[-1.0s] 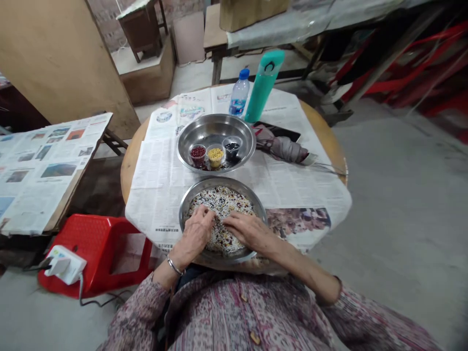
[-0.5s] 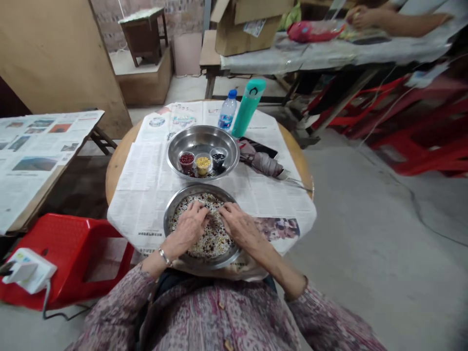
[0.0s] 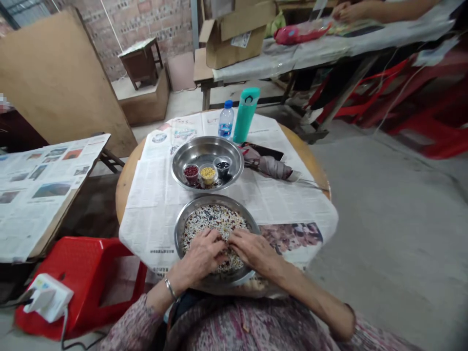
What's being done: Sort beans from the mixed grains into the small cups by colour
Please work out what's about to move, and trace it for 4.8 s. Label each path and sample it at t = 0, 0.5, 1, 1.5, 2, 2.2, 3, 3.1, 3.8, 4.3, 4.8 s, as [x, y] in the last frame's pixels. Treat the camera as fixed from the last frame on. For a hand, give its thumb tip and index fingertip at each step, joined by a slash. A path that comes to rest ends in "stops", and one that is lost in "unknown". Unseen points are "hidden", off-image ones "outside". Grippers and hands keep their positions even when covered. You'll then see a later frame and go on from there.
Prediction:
pinch of black beans: hidden hidden hidden [225, 208] [219, 164] [219, 164] hidden hidden hidden hidden hidden
left hand: [225, 258]/[223, 251] [203, 248]/[210, 249] [210, 247]/[215, 246] [212, 236]/[213, 232] [202, 247]/[207, 246] [204, 245]/[209, 247] [207, 245]/[213, 244] [211, 233]/[215, 228] [218, 265]/[223, 264] [202, 252]/[202, 241] [240, 250]/[242, 241]
right hand: [229, 245]/[226, 248] [228, 245]/[226, 248] [230, 242]/[225, 244] [227, 207]/[224, 209] [221, 165]/[219, 164] [221, 165]/[219, 166] [224, 228]/[219, 230] [225, 219]/[221, 219] [230, 251]/[225, 253] [217, 242]/[210, 243] [248, 229]/[233, 221]

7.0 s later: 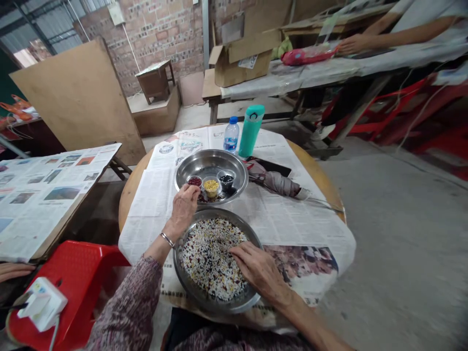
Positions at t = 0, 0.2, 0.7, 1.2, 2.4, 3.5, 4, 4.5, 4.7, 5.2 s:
pinch of black beans: hidden hidden [234, 217] [226, 179] hidden hidden hidden hidden hidden hidden
left hand: [197, 192]/[201, 193] [193, 185]/[197, 184] [194, 183]/[196, 187] [195, 183]/[197, 186] [220, 272]/[221, 276] [209, 279]/[210, 278] [221, 266]/[227, 263] [213, 243]/[214, 240] [214, 277]/[209, 261] [228, 255]/[235, 252]
right hand: [235, 254]/[229, 254] [235, 254]/[229, 254] [237, 219]/[230, 218] [228, 178]/[226, 178] [227, 258]/[225, 262] [227, 242]/[222, 242] [234, 253]/[219, 244] [239, 257]/[229, 250] [227, 287]/[223, 282] [241, 241]/[228, 234]

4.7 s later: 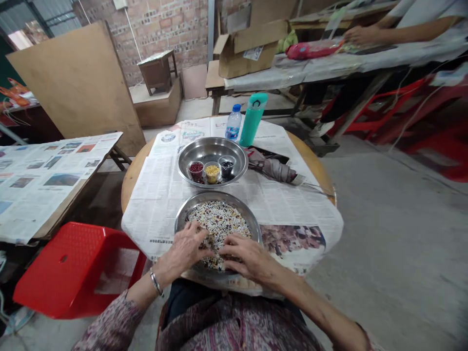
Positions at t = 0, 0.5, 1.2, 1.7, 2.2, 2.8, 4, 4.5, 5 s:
left hand: [212, 250]/[208, 237] [226, 232]/[233, 230] [202, 248]/[208, 249] [211, 255]/[216, 253] [193, 233]/[202, 230] [200, 244]/[210, 243] [202, 245]/[210, 242] [205, 243]/[208, 236] [206, 222]/[210, 219]
right hand: [224, 258]/[220, 255] [239, 219]/[227, 214] [204, 238]/[201, 238] [225, 248]/[218, 243] [228, 228]/[224, 230] [212, 168]/[209, 171] [213, 177]/[211, 180] [219, 224]/[215, 225] [222, 239]/[219, 242]

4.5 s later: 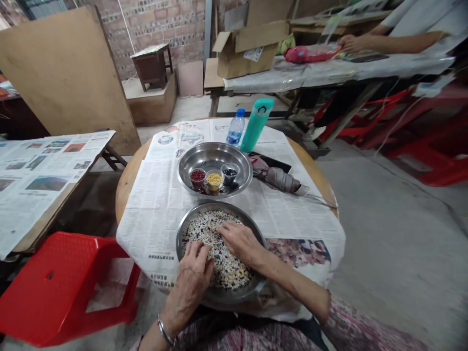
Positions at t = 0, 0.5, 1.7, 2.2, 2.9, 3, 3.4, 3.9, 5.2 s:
left hand: [209, 259]/[212, 251] [209, 236]/[213, 233] [212, 274]/[214, 252] [229, 243]/[231, 235] [219, 252]/[218, 250] [217, 265]/[214, 255] [232, 253]/[234, 251] [214, 257]/[216, 246] [229, 256]/[238, 254]
right hand: [223, 237]/[218, 238] [228, 256]/[224, 258] [242, 254]/[234, 255] [254, 248]/[243, 238] [256, 246]/[248, 236] stops

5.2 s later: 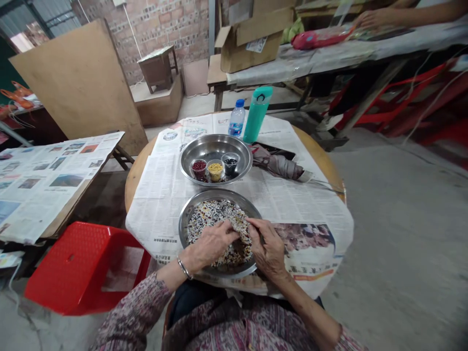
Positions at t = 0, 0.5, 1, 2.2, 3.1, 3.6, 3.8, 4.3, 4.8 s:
left hand: [227, 239]/[236, 237] [216, 226]/[220, 223] [241, 237]/[245, 230] [200, 235]/[207, 229] [194, 239]/[202, 221] [198, 235]/[205, 225] [216, 243]/[218, 233] [230, 237]/[236, 240] [230, 223]/[230, 216]
right hand: [251, 229]/[243, 220] [252, 229]/[244, 220] [255, 229]/[246, 221] [223, 220]/[217, 218] [226, 216]/[222, 217] [225, 233]/[214, 233] [243, 220]/[231, 216] [251, 223]/[241, 217] [251, 223]/[242, 217]

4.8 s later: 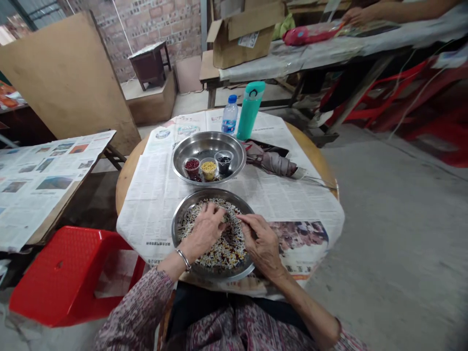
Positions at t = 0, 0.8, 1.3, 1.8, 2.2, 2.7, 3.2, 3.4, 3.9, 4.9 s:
pinch of red beans: hidden hidden hidden hidden hidden [195, 192] [196, 163] [196, 163] hidden hidden
left hand: [225, 224]/[224, 217] [188, 235]/[198, 228] [185, 240]/[194, 227] [187, 240]/[197, 231] [191, 239]/[200, 235] [194, 194]/[200, 196] [193, 165]/[196, 168] [193, 164]/[196, 168] [203, 222]/[206, 229] [205, 248]/[206, 234]
right hand: [246, 224]/[236, 217] [210, 248]/[204, 250] [194, 242]/[188, 231] [218, 226]/[215, 225] [226, 241]/[223, 245] [233, 233]/[228, 234] [234, 232]/[228, 234] [234, 232]/[228, 233] [234, 232]/[228, 233] [241, 230]/[235, 226]

